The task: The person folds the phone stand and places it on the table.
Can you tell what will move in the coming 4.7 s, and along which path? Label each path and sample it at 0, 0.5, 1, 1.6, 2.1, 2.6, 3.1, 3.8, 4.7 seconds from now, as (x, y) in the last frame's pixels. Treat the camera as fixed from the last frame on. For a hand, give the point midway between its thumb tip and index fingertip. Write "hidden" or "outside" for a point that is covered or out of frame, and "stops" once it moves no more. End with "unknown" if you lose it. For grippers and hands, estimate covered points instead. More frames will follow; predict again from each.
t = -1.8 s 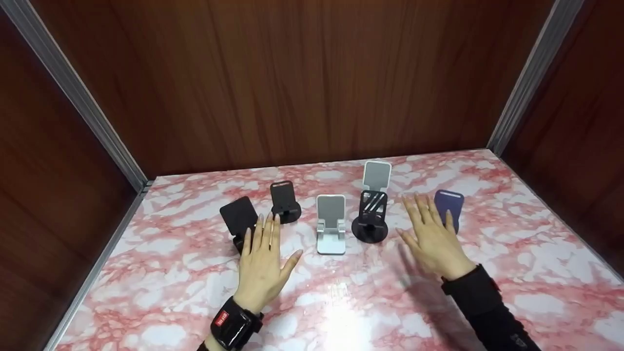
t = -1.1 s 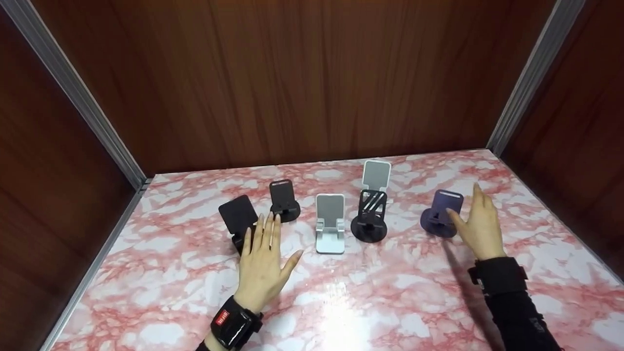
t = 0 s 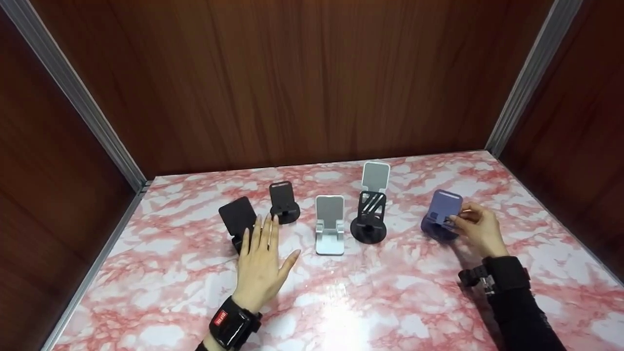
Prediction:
purple phone stand: (442, 214) (432, 204) (404, 211) (374, 227) (369, 230) (370, 233) (369, 237) (371, 239) (370, 232)
left hand: (292, 231) (309, 231) (348, 222) (358, 223) (358, 229) (360, 232) (358, 228) stops
right hand: (457, 212) (448, 203) (420, 211) (394, 227) (393, 228) (396, 232) (391, 239) (391, 241) (385, 223)

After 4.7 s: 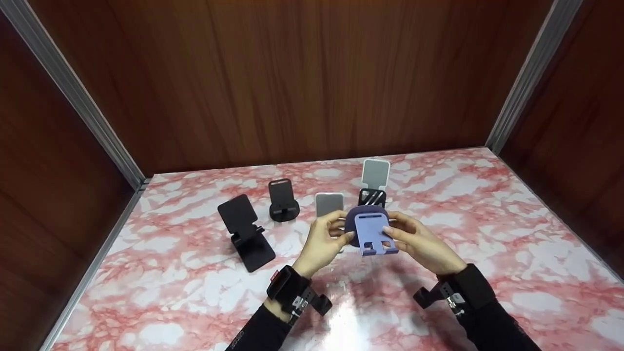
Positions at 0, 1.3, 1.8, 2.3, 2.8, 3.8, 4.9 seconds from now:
right hand: (385, 220) (381, 226) (380, 230) (380, 233) stops

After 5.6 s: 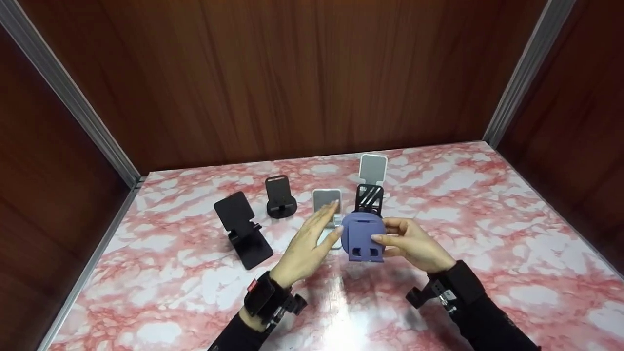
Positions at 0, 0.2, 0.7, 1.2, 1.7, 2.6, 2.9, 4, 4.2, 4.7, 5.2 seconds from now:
purple phone stand: (364, 236) (365, 236) (368, 234) (388, 220) (415, 217) (423, 226) stops
left hand: (344, 212) (332, 212) (307, 220) (293, 227) (283, 225) unknown
right hand: (375, 230) (376, 227) (383, 226) (409, 211) (433, 205) (440, 214) (441, 211) (446, 198) (444, 196) (433, 195) (414, 194)

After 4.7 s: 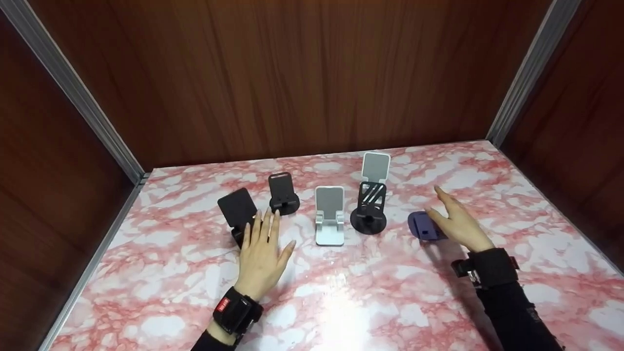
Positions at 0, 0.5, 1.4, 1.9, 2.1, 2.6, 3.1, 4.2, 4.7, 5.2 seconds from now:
black slotted phone stand with round base: (370, 208) (370, 208) (370, 208) (371, 208) (372, 208) (376, 200) (364, 206) (349, 216) stops
left hand: (290, 222) (302, 215) (335, 215) unknown
right hand: (436, 193) (417, 191) (389, 197) (387, 204) (387, 204) (394, 196) (383, 201) (373, 211) (369, 217) (369, 220)

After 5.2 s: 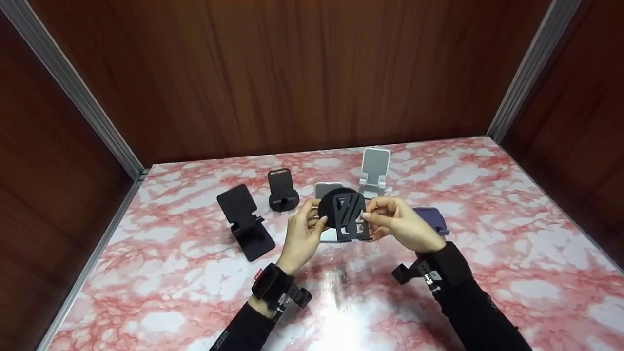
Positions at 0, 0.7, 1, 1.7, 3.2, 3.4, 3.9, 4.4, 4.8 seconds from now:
left hand: (333, 208) (336, 211) (336, 210) (341, 213) (348, 217) stops
right hand: (368, 217) (371, 219) (371, 216) (361, 203) (363, 208) (362, 209) stops

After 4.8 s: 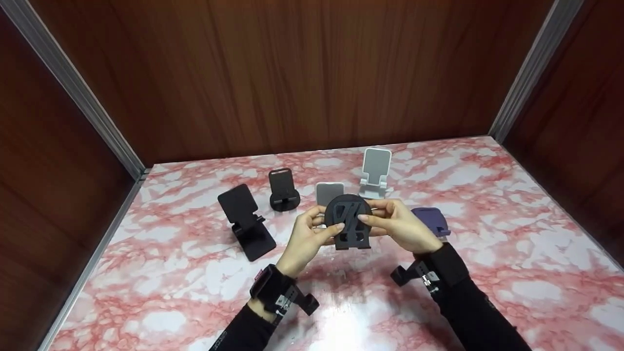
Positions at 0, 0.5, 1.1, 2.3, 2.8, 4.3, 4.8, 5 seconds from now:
black slotted phone stand with round base: (348, 221) (350, 221) (361, 212) (385, 216) (385, 221) (381, 224) stops
left hand: (346, 218) (347, 219) (342, 202) (320, 209) (320, 210) (320, 211) (321, 203) (319, 195)
right hand: (360, 212) (360, 211) (371, 203) (397, 202) (398, 204) (395, 197) (382, 199) (377, 201)

